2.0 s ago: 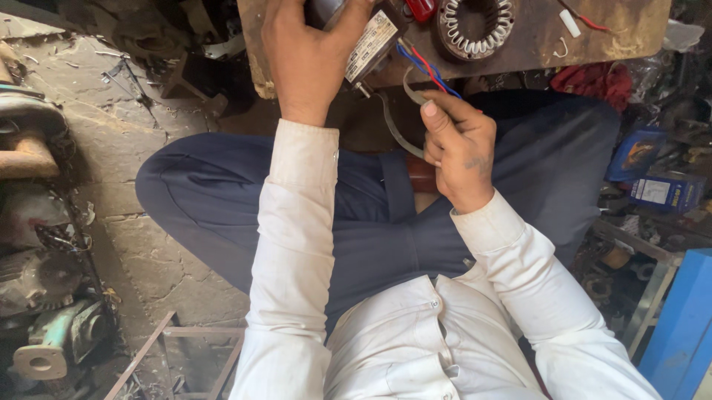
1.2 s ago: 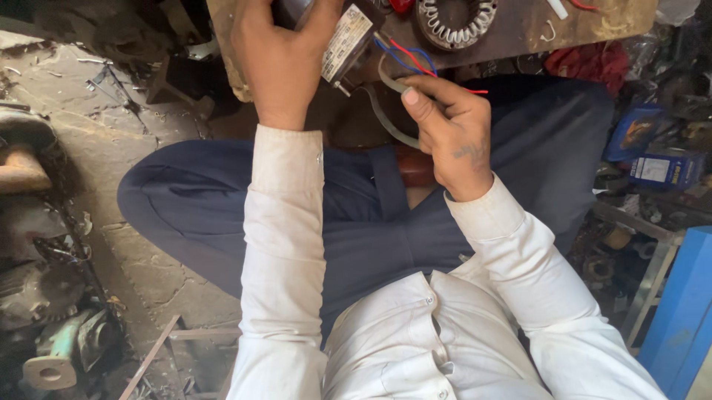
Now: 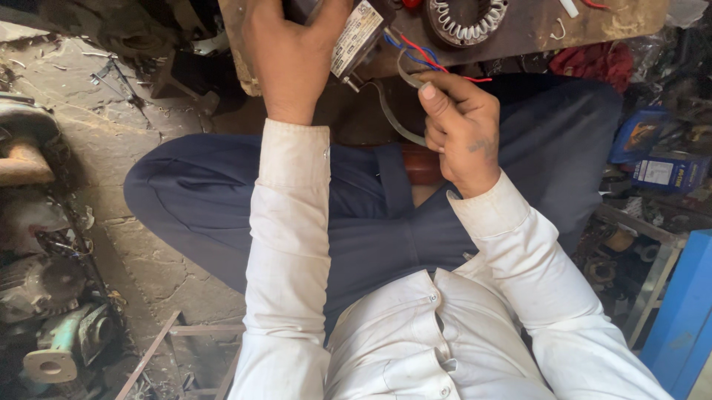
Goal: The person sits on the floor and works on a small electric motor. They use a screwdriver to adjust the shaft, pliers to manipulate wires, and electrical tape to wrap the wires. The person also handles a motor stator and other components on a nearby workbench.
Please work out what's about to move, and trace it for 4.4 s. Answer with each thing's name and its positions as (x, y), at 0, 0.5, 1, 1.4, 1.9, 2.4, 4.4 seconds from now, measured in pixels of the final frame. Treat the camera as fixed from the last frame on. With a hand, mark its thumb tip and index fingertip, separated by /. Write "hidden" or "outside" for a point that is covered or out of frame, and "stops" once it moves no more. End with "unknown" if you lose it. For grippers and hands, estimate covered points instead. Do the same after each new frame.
small dark electric motor with wires: (343, 24) (341, 23) (344, 25) (343, 22) (341, 23) (339, 28) (311, 8)
curved grey metal bracket: (412, 111) (413, 106) (412, 100) (409, 105) (410, 107) (405, 97) (366, 95)
left hand: outside outside outside outside outside outside (303, 16)/outside
right hand: (428, 87)/(414, 81) (427, 79)/(417, 74) (425, 93)/(417, 83) (419, 86)/(409, 78) (422, 81)/(413, 78) (406, 69)/(407, 61) outside

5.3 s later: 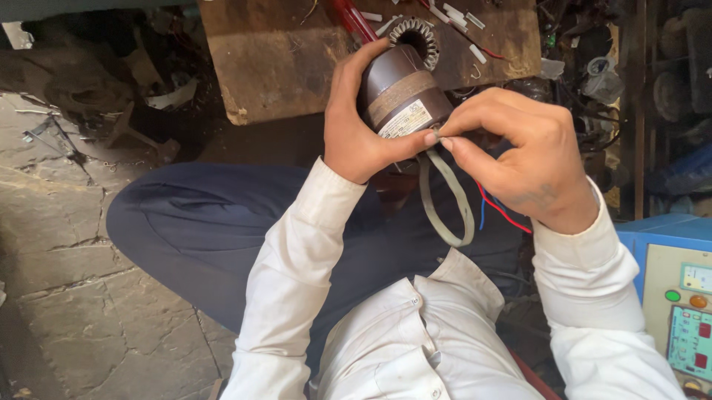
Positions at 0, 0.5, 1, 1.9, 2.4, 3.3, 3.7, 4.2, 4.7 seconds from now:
small dark electric motor with wires: (400, 98) (378, 81) (376, 74) (374, 68) (374, 65) (364, 70) stops
curved grey metal bracket: (447, 198) (430, 167) (425, 150) (428, 133) (425, 133) (411, 144) stops
left hand: (433, 137)/(380, 49) (417, 113)/(361, 33) (407, 105)/(362, 25) (403, 92)/(355, 21) (402, 95)/(356, 20) (392, 100)/(347, 21) (393, 97)/(348, 25) (393, 95)/(347, 26) (393, 96)/(344, 16)
right hand: (453, 138)/(451, 125) (436, 120)/(440, 113) (426, 107)/(430, 94) (526, 25)/(536, 24) (542, 14)/(551, 23) (415, 102)/(421, 93) (418, 98)/(421, 89) (400, 121)/(418, 74) (414, 96)/(419, 90)

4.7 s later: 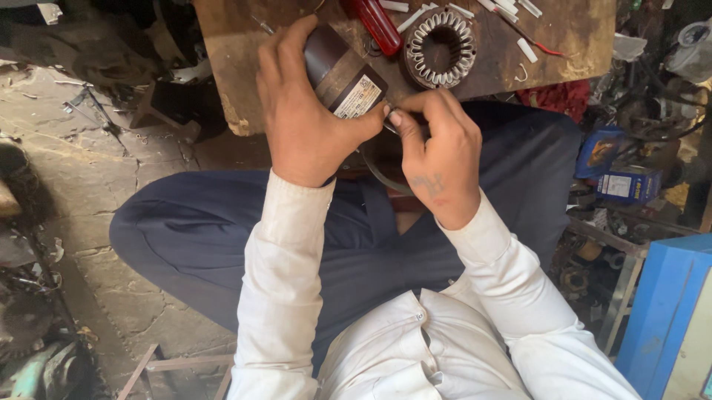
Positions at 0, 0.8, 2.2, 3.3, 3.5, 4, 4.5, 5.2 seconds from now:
right hand: (397, 112)/(403, 106) (379, 152)/(400, 86) (391, 137)/(387, 81) (393, 132)/(391, 87) (387, 146)/(390, 98) (394, 121)/(400, 112) (395, 112)/(406, 108) (392, 106)/(400, 114)

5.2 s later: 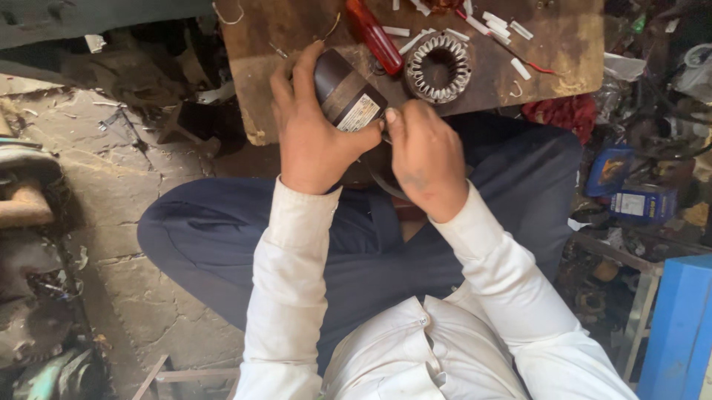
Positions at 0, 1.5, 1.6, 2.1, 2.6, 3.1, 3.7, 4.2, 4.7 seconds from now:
small dark electric motor with wires: (344, 96) (342, 97) (342, 96) (343, 102) (342, 99) (341, 98) (340, 97) (360, 79) (355, 74)
curved grey metal bracket: (387, 176) (382, 169) (377, 170) (387, 179) (377, 175) (376, 172) (388, 170) (432, 136) (428, 128)
left hand: (375, 124)/(317, 43) (375, 126)/(309, 44) (375, 128)/(310, 48) (376, 127)/(310, 47) (377, 123)/(305, 47) (375, 122)/(303, 45) (379, 124)/(305, 46) (387, 152)/(311, 43) (378, 127)/(311, 50)
right hand: (390, 113)/(398, 121) (395, 147)/(391, 103) (392, 136)/(387, 101) (396, 144)/(396, 108) (392, 141)/(388, 102) (386, 141)/(384, 106) (399, 140)/(389, 105) (561, 48)/(559, 28) (538, 15)/(547, 12)

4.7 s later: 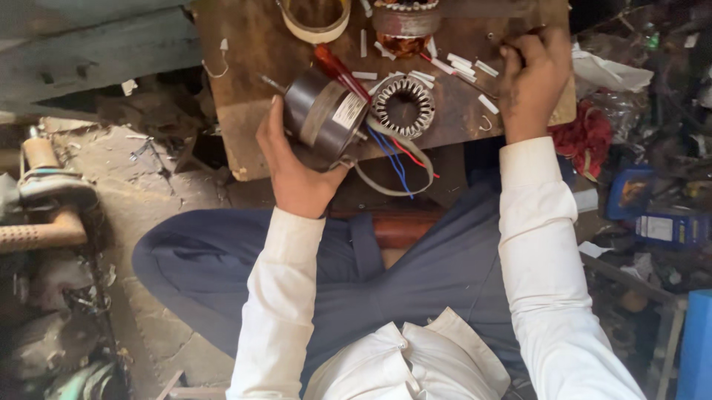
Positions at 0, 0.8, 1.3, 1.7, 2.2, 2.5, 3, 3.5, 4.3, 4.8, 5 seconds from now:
small dark electric motor with wires: (323, 114) (313, 127) (319, 129) (326, 123) (329, 112) (335, 114) (333, 115) (319, 108) (327, 120) (318, 121) (321, 116)
curved grey metal bracket: (394, 160) (380, 156) (365, 190) (374, 180) (367, 184) (381, 178) (372, 168) (381, 142) (393, 158) (387, 165) (387, 163)
long metal pliers: hidden hidden hidden hidden hidden hidden hidden hidden (466, 333) (492, 347) (496, 342)
left hand: (350, 159)/(277, 97) (361, 166)/(279, 95) (346, 172)/(288, 82) (367, 148)/(333, 66) (370, 144)/(339, 78) (378, 123)/(343, 80) (345, 189)/(363, 106) (379, 150)/(357, 91) (370, 119)/(347, 97) (350, 113)/(315, 82) (368, 138)/(303, 74)
right hand: (507, 50)/(514, 47) (409, 147)/(417, 142) (392, 188)/(394, 183) (399, 164)/(393, 165) (484, 90)/(489, 84) (502, 77)/(506, 57) (384, 155)/(373, 189) (390, 137)/(400, 166) (460, 355)/(476, 350) (484, 378)/(504, 340) (504, 388)/(518, 345)

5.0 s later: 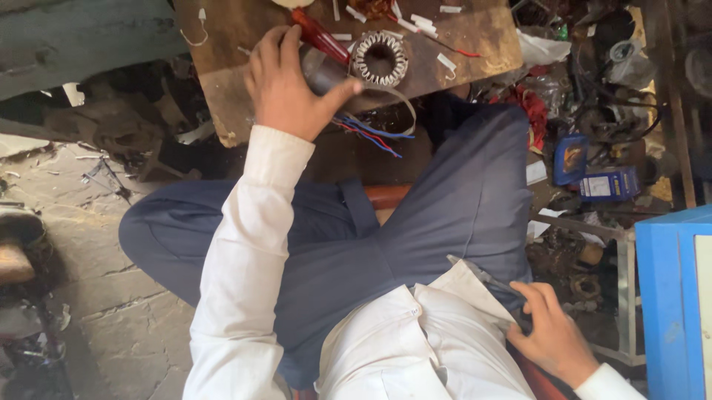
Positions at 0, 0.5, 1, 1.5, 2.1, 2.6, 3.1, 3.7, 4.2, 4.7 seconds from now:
long metal pliers: (495, 284) (469, 278) (463, 245) (509, 179) (510, 179) (418, 34) (405, 45) (418, 67) (416, 68) (417, 92)
left hand: (359, 90)/(295, 30) (350, 96)/(299, 28) (352, 94)/(304, 33) (353, 107)/(300, 36) (352, 105)/(293, 39) (352, 110)/(290, 44) (351, 109)/(289, 45) (346, 104)/(287, 39) (349, 109)/(297, 42) (353, 112)/(315, 48)
right hand: (509, 324)/(515, 282) (480, 293)/(494, 273) (505, 255)/(493, 229) (502, 159)/(501, 168) (502, 163)/(490, 154) outside outside outside (450, 1)/(464, 14) (450, 10)/(445, 29)

